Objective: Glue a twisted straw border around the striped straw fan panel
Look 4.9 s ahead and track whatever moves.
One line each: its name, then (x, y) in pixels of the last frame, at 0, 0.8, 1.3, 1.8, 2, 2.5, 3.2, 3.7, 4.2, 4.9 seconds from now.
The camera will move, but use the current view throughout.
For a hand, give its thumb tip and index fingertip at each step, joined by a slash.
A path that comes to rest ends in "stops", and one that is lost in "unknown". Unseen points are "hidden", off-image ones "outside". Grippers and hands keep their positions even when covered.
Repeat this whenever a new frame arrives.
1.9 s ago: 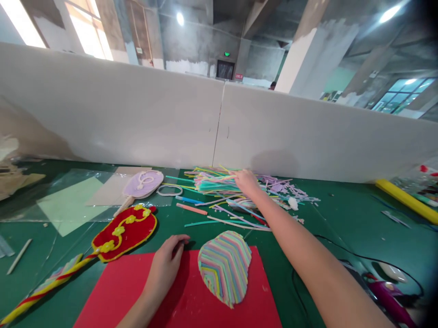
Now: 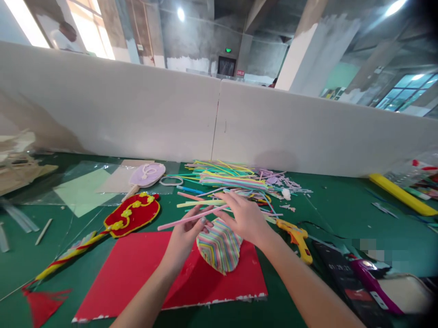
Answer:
pink and pale green pipe cleaner pair: (209, 209) (239, 235) (238, 228) (237, 229) (239, 232) (240, 237) (240, 234) (240, 232) (238, 213) (231, 207)
left hand: (205, 217)/(206, 206) (219, 228)/(219, 226) (203, 220)/(205, 215) (212, 227)/(212, 217) (216, 231)/(216, 221) (223, 236)/(222, 222) (215, 229)/(211, 227) (203, 220)/(200, 219) (220, 208)/(214, 209) (223, 206)/(220, 206)
right hand: (217, 211)/(215, 196) (235, 234)/(227, 233) (237, 228)/(230, 225) (237, 233)/(227, 223) (235, 233)/(227, 226) (231, 236)/(225, 233) (236, 230)/(233, 224) (298, 242)/(302, 246) (260, 193)/(253, 193) (230, 207)/(227, 211)

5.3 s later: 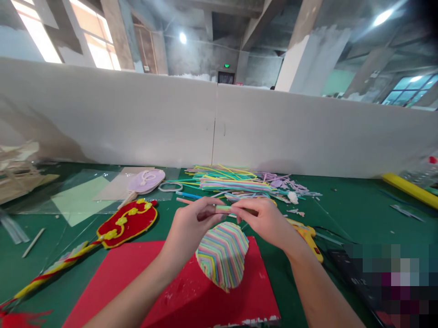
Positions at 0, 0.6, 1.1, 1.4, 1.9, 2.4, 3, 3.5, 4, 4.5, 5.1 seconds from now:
pink and pale green pipe cleaner pair: (230, 210) (231, 216) (231, 219) (234, 215) (233, 214) (231, 214) (237, 222) (233, 224) (238, 219) stops
left hand: (225, 215)/(225, 206) (222, 214)/(224, 220) (224, 213)/(224, 217) (218, 214)/(225, 213) (218, 209)/(219, 219) (220, 215)/(220, 218) (227, 230)/(232, 225) (221, 219)/(219, 235) (225, 221)/(235, 215) (224, 217)/(221, 231) (229, 224)/(229, 211)
right hand: (231, 209)/(231, 221) (228, 215)/(226, 220) (230, 216)/(229, 224) (230, 213)/(233, 223) (229, 213)/(229, 220) (228, 212)/(228, 220) (232, 222)/(236, 232) (232, 220)/(232, 229) (239, 216)/(238, 225) stops

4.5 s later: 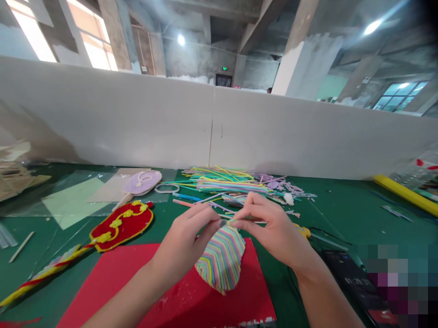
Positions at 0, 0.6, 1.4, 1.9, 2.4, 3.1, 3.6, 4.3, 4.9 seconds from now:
pink and pale green pipe cleaner pair: (232, 220) (233, 217) (235, 230) (235, 229) (232, 226) (230, 219) (235, 235) (231, 225) (233, 220)
left hand: (220, 219)/(217, 232) (225, 225)/(225, 213) (218, 245)/(228, 233) (222, 236)/(226, 233) (219, 227)/(216, 241) (222, 220)/(222, 220) (225, 240)/(227, 238) (225, 229)/(222, 232) (220, 226)/(223, 223)
right hand: (233, 221)/(233, 226) (235, 218)/(236, 224) (233, 233)/(237, 241) (233, 234)/(237, 238) (230, 226)/(236, 231) (233, 218)/(235, 225) (230, 238)/(235, 243) (229, 225)/(235, 230) (233, 216)/(237, 224)

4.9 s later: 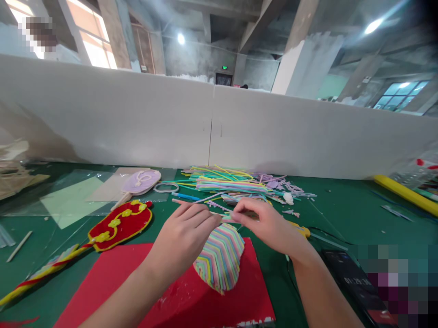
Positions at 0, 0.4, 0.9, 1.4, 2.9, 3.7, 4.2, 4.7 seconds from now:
pink and pale green pipe cleaner pair: (231, 220) (238, 223) (240, 226) (236, 225) (229, 218) (234, 236) (228, 235) (233, 242)
left hand: (218, 226)/(221, 222) (220, 232)/(227, 223) (222, 232)/(224, 233) (220, 226)/(218, 237) (203, 210)/(204, 213) (220, 240)/(223, 237) (222, 236)/(218, 254) (217, 244)/(219, 244)
right hand: (232, 216)/(236, 224) (229, 226)/(234, 230) (231, 228)/(236, 231) (231, 229)/(236, 234) (229, 218)/(233, 225) (227, 236)/(236, 242) (227, 236)/(233, 242) (226, 241)/(232, 249)

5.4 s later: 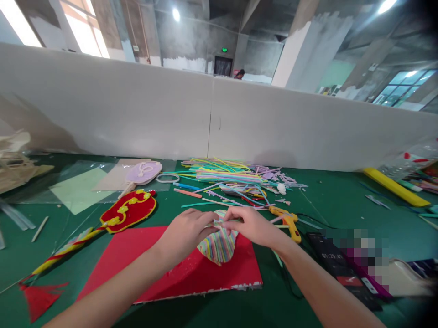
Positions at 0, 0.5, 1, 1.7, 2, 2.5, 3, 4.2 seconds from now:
left hand: (215, 224)/(215, 227) (217, 229)/(219, 229) (216, 228)/(218, 228) (216, 226)/(216, 222) (215, 226)/(218, 224) (221, 225)/(215, 238) (213, 227)/(215, 228) (218, 233)/(220, 224)

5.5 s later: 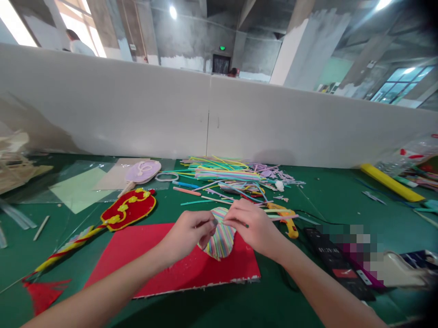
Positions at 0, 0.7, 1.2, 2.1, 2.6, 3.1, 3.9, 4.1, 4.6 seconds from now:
pink and pale green pipe cleaner pair: (222, 221) (224, 221) (230, 229) (229, 221) (231, 226) (228, 225) (233, 225) (234, 225) (228, 221)
left hand: (215, 222)/(210, 235) (217, 227)/(217, 225) (219, 228)/(220, 229) (218, 225)/(218, 228) (213, 226)/(219, 224) (225, 227)/(219, 242) (213, 225)/(217, 228) stops
right hand: (225, 220)/(225, 227) (224, 223)/(225, 227) (226, 231)/(229, 235) (227, 221)/(229, 225) (226, 227)/(228, 227) (230, 228)/(229, 230) (226, 225)/(227, 227) (227, 227)/(226, 225) (228, 224)/(230, 231)

